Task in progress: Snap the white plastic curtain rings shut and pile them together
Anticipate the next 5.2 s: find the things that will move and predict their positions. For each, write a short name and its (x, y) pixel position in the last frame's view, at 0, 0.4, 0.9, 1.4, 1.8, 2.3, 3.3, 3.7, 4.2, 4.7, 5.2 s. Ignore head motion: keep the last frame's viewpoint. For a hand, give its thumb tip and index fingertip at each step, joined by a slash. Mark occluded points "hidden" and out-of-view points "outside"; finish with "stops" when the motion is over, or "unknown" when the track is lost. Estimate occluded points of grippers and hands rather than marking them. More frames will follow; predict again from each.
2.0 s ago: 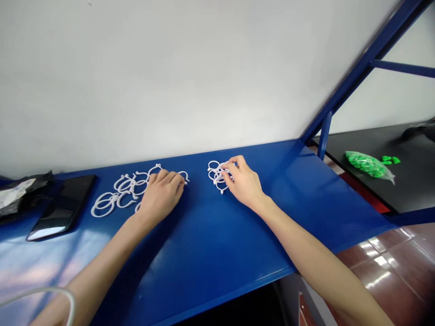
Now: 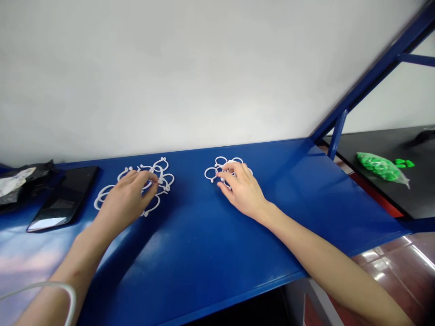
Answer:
white plastic curtain ring: (152, 184) (199, 208) (200, 216) (219, 181) (224, 173) hidden hidden hidden hidden hidden hidden
white plastic curtain ring: hidden (159, 187) (159, 187) (159, 187) (156, 187) (197, 208) (209, 182) (219, 167) hidden hidden hidden
white plastic curtain ring: (167, 179) (167, 179) (167, 179) (167, 179) (167, 179) (167, 179) (167, 179) (166, 180) (199, 207) (197, 212) (212, 183)
white plastic curtain ring: (152, 204) (152, 204) (152, 204) (152, 204) (152, 204) (152, 204) (152, 204) (152, 204) (152, 204) (152, 204) (161, 201)
left hand: (156, 183)/(157, 183) (197, 211)/(199, 212) (189, 217)/(198, 227) (168, 190)/(168, 183) (160, 189)/(161, 191) (194, 211)/(197, 213) (178, 195)/(183, 184) (167, 190)/(169, 188) (196, 211)/(199, 211) (193, 217)/(199, 216) (180, 200)/(176, 189)
right hand: (220, 182)/(216, 176) (201, 209)/(201, 207) (203, 215)/(204, 219) (216, 183)/(215, 184) (219, 182)/(216, 180) (201, 209)/(198, 209) (210, 185)/(207, 185) (220, 172)/(216, 168) (200, 207)/(198, 206) (200, 214)/(199, 218) (211, 187)/(209, 188)

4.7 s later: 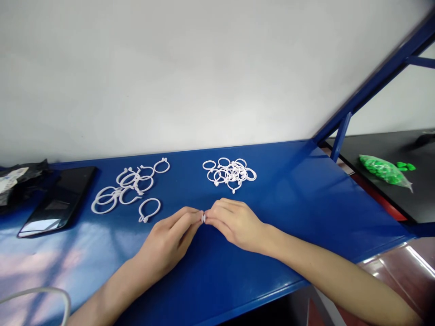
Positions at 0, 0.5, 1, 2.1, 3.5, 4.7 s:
white plastic curtain ring: (203, 217) (217, 186) (223, 174) hidden hidden hidden
white plastic curtain ring: (150, 208) (162, 205) (174, 202) (197, 210) (203, 221) hidden
white plastic curtain ring: (128, 180) (128, 180) (128, 180) (128, 180) (128, 180) (201, 210)
left hand: (199, 221)/(205, 221) (184, 204)/(179, 191) (179, 203)/(185, 196) (195, 204)/(194, 204) (198, 222)/(204, 229) (198, 223)/(202, 228)
right hand: (206, 220)/(204, 223) (216, 190)/(214, 190) (223, 180)/(218, 175) (209, 215)/(201, 217) (206, 222)/(209, 225) (206, 208)/(205, 208)

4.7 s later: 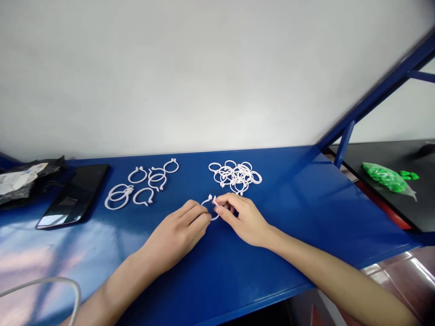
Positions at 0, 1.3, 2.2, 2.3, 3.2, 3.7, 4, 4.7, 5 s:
white plastic curtain ring: (210, 209) (214, 224) (243, 179) (243, 179) hidden hidden hidden hidden hidden
white plastic curtain ring: (157, 180) (157, 180) (163, 184) (165, 184) (199, 195) (208, 211) (210, 211) (210, 223) (208, 218)
left hand: (208, 221)/(211, 226) (209, 223)/(214, 228) (175, 191)/(174, 189) (175, 191)/(175, 189) (197, 202)/(193, 197) (205, 214)/(206, 206) (205, 209)/(204, 213) (202, 220)/(210, 230) (206, 218)/(211, 219)
right hand: (215, 207)/(213, 207) (214, 224)/(215, 227) (237, 181)/(239, 176) (237, 181)/(240, 175) (222, 199)/(216, 183) (216, 211)/(218, 210) (215, 213)/(215, 209) (212, 227)/(212, 229) (210, 222)/(212, 222)

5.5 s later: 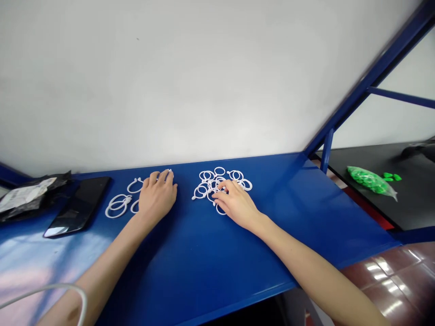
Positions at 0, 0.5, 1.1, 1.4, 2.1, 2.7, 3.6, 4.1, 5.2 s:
white plastic curtain ring: (167, 174) (198, 203) (194, 221) (198, 221) (197, 228) (236, 180) hidden hidden hidden
white plastic curtain ring: (137, 207) (137, 207) (137, 207) (137, 207) (137, 207) (148, 201) (202, 223) (200, 215) (205, 204)
left hand: (176, 184)/(177, 177) (188, 200)/(188, 209) (200, 218)/(201, 223) (198, 219)/(200, 217) (195, 225)/(201, 232) (155, 202)/(158, 196) (190, 215)/(194, 211) (198, 215)/(199, 217) (189, 211)/(190, 203)
right hand: (216, 199)/(214, 198) (210, 206)/(205, 196) (200, 224)/(201, 226) (203, 219)/(202, 220) (201, 228)/(202, 230) (233, 180)/(229, 177) (205, 216)/(206, 219) (207, 217)/(198, 208) (205, 209)/(206, 209)

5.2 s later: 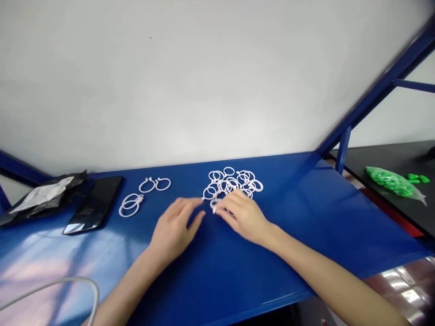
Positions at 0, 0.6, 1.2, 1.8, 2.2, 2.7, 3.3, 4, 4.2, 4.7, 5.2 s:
white plastic curtain ring: (218, 206) (246, 176) hidden hidden hidden hidden hidden hidden hidden hidden hidden
white plastic curtain ring: (162, 184) (169, 190) (213, 216) (215, 224) (216, 228) (234, 194) (233, 181) hidden hidden hidden hidden
white plastic curtain ring: (147, 186) (147, 186) (147, 186) (147, 186) (147, 186) (147, 186) (159, 191) (206, 227) (209, 219) (210, 231) (212, 234)
left hand: (200, 212)/(201, 204) (171, 195)/(172, 196) (206, 223)/(211, 221) (211, 227)/(214, 227) (212, 232)/(218, 236) (169, 194)/(163, 181) (163, 194)/(164, 196) (214, 229)/(208, 243) (209, 221)/(206, 225) (206, 230)/(209, 239) (202, 232)/(211, 242)
right hand: (218, 210)/(218, 211) (241, 176)/(236, 172) (219, 213)/(217, 215) (216, 226)/(215, 231) (218, 232)/(217, 238) (229, 198)/(226, 199) (230, 187)/(225, 184) (213, 227)/(213, 227) (216, 223)/(214, 223) (210, 235)/(214, 237) (214, 237)/(214, 241)

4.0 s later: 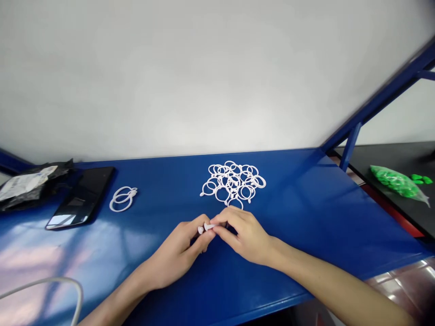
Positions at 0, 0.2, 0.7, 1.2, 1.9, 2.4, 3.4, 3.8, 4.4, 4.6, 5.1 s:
white plastic curtain ring: (206, 228) (210, 220) (211, 232) (213, 235) (242, 187) (219, 177) hidden hidden hidden hidden hidden
white plastic curtain ring: (121, 203) (121, 203) (121, 203) (121, 203) (147, 197) (164, 193) (203, 219) (205, 224) (226, 180) (220, 173) hidden
white plastic curtain ring: (123, 195) (123, 195) (123, 195) (123, 195) (150, 191) (167, 188) (167, 189) (167, 189) (168, 189) (170, 191) (208, 223)
left hand: (214, 229)/(207, 243) (209, 220)/(206, 223) (205, 228)/(208, 238) (201, 231)/(211, 242) (148, 194)/(153, 188) (167, 196)/(161, 190) (200, 217)/(200, 214) (199, 221)/(202, 229) (170, 194)/(167, 191) (171, 196)/(171, 198) (206, 223)/(207, 231)
right hand: (214, 227)/(213, 226) (217, 222)/(215, 222) (210, 235)/(213, 236) (214, 236)/(214, 240) (235, 190)/(232, 189) (217, 179)/(213, 179) (207, 222)/(203, 219) (208, 224)/(206, 227) (221, 183)/(219, 184) (216, 178)/(213, 176) (209, 223)/(205, 223)

